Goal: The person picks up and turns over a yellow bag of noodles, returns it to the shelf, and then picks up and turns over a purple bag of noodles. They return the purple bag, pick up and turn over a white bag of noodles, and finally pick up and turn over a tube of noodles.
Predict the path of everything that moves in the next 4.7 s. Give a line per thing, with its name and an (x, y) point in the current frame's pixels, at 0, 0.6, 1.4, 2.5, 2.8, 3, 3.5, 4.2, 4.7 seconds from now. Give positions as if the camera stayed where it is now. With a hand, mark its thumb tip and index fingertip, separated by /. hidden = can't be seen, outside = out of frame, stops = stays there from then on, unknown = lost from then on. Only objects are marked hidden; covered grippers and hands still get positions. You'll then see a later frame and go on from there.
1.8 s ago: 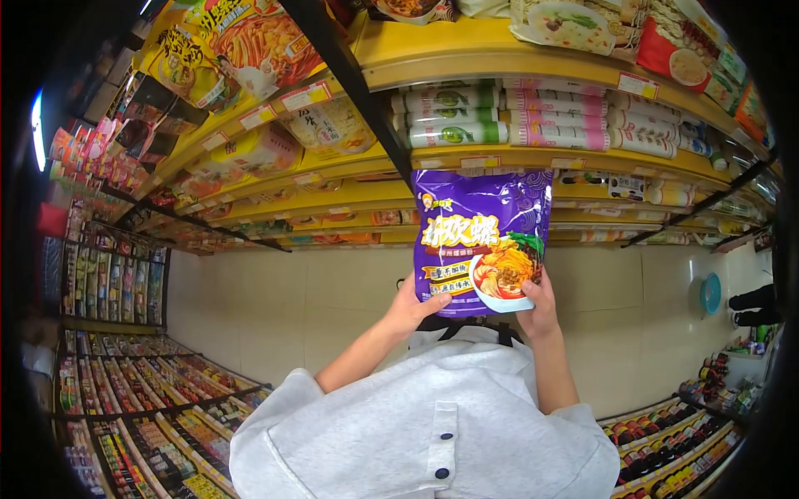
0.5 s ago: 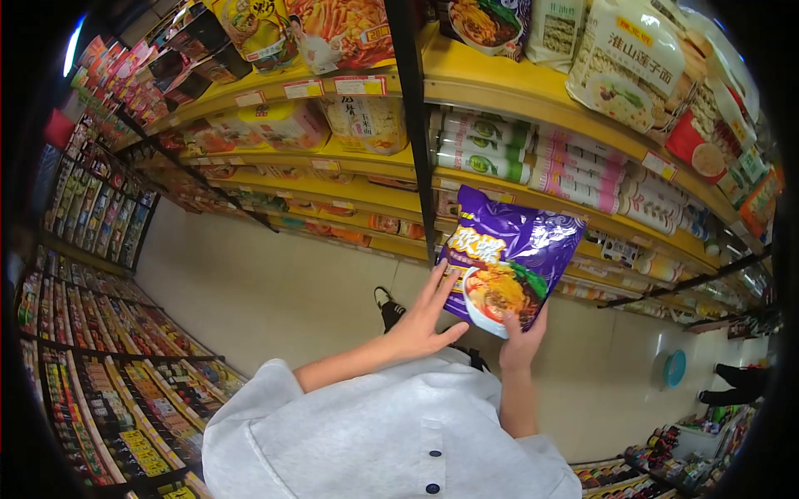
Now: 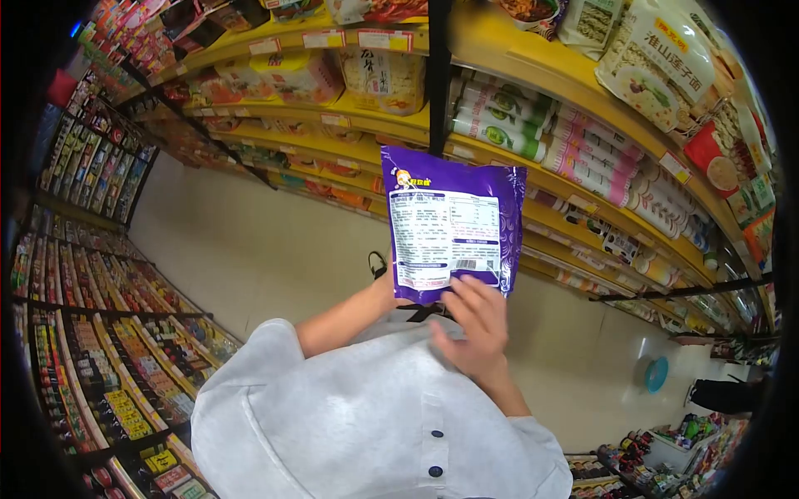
purple noodle bag: (453, 227) (485, 240) (494, 232) (618, 19) outside outside outside (551, 1) (551, 1)
left hand: (425, 230)/(468, 243) (448, 242)/(470, 254) (471, 249)/(485, 245) outside outside outside (580, 92)/(609, 57) (364, 305)/(363, 302) (445, 293)/(444, 294)
right hand: (441, 322)/(452, 293) (520, 301)/(506, 273) (459, 312)/(483, 268) (623, 86)/(650, 68) (591, 20)/(617, 6) (579, 21)/(598, 13) (577, 50)/(617, 45) (475, 392)/(475, 393) (491, 401)/(492, 402)

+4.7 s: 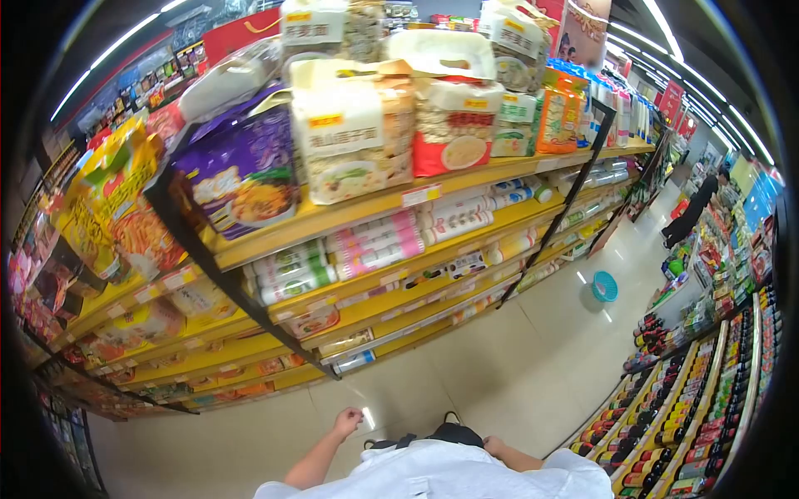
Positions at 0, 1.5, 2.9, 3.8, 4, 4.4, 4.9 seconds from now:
white buckwheat noodle bag: (516, 45) (516, 45) hidden (556, 221) (554, 229) (555, 251) (558, 260)
left hand: (359, 414)/(360, 415) (542, 77)/(539, 59) unknown
right hand: (476, 449)/(480, 448) (569, 64)/(569, 54) unknown

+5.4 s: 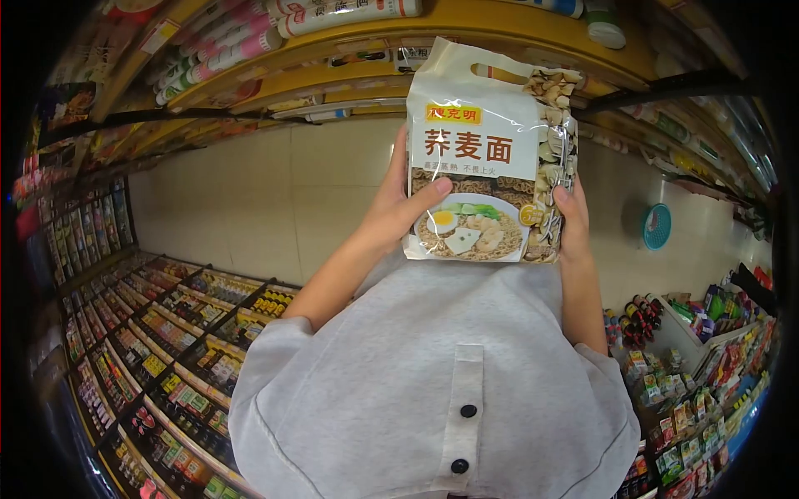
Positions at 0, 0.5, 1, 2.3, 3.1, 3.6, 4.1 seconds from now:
white buckwheat noodle bag: (489, 158) (491, 166) (499, 167) (517, 167) (484, 177) (504, 175) (510, 211)
left hand: (448, 183)/(415, 126) (448, 181)/(423, 137) (457, 164)/(442, 141) (451, 165)/(466, 157) unknown
right hand: (557, 188)/(550, 151) (556, 196)/(554, 154) (551, 199)/(572, 146) (600, 225)/(595, 164) (556, 224)/(525, 190) (542, 226)/(505, 209) (563, 278)/(543, 207)

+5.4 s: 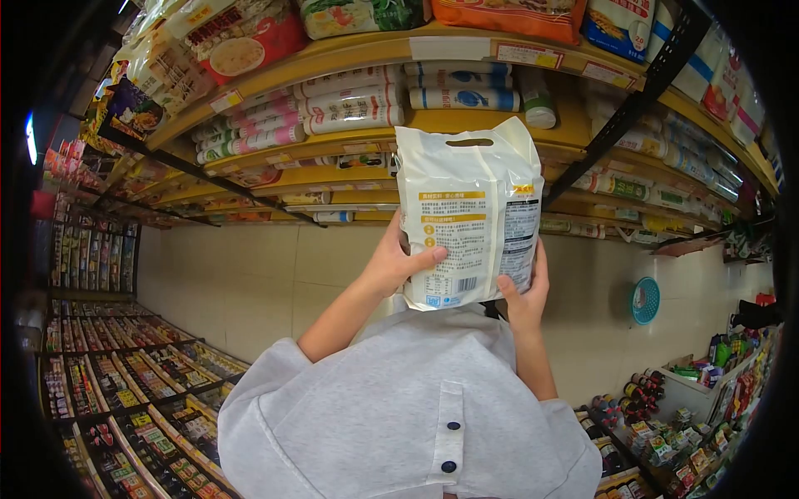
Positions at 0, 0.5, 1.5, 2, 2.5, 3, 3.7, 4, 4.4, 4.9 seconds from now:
white buckwheat noodle bag: (469, 218) (472, 212) (486, 206) (498, 203) (517, 197) (527, 201) (433, 215) (437, 231) (465, 232) (443, 240)
left hand: (446, 253)/(429, 208) (442, 242)/(436, 210) (457, 243)/(451, 207) (474, 248)/(461, 202) (481, 257)/(450, 193) (465, 226)/(448, 179) (403, 219)/(445, 220) (401, 236)/(438, 238) (401, 218)/(431, 220) (405, 269)/(392, 232)
right hand: (501, 277)/(531, 236) (528, 276)/(537, 238) (538, 286)/(515, 242) unknown

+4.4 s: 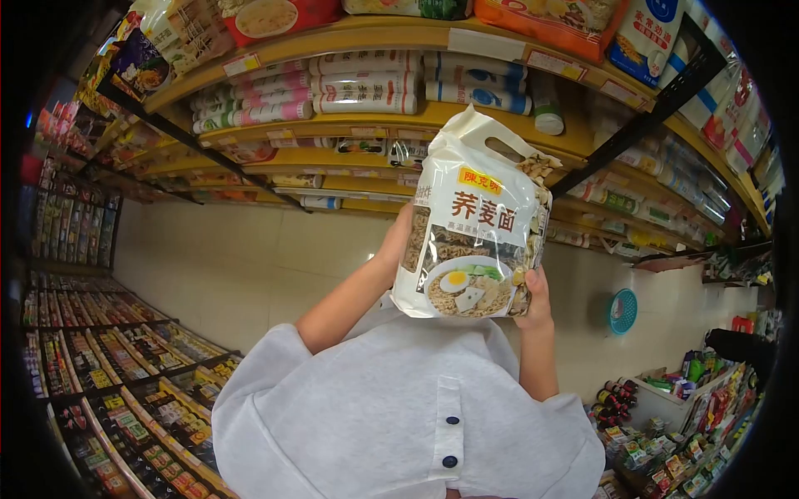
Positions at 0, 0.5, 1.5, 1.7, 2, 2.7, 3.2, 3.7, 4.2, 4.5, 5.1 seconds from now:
white buckwheat noodle bag: (474, 222) (454, 228) hidden hidden hidden hidden hidden outside stops
left hand: (417, 201)/(444, 207) (422, 251)/(407, 214) unknown
right hand: (530, 276)/(514, 245) (487, 277)/(511, 225) unknown

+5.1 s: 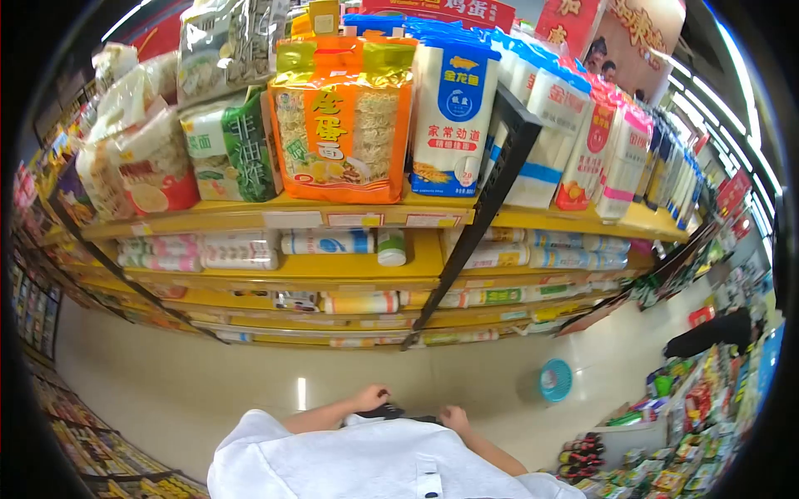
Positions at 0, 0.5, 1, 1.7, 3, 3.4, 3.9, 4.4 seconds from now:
blue and white noodle pack: (451, 119) (451, 119) (448, 118) (454, 120) (512, 59) (587, 255) (539, 390) (479, 400)
left hand: (387, 397)/(390, 394) (362, 398)/(361, 400) (355, 420)/(356, 421) (365, 403)/(362, 404) (351, 395)/(350, 396) (386, 353)/(388, 347) (536, 433)/(539, 409) (489, 424)/(485, 411)
right hand: (443, 414)/(442, 411) (479, 86)/(476, 65) (451, 84)/(441, 36) (443, 52)/(456, 43) (551, 36)/outside (650, 237)/(675, 187) (573, 355)/(572, 328) (503, 412)/(491, 401)

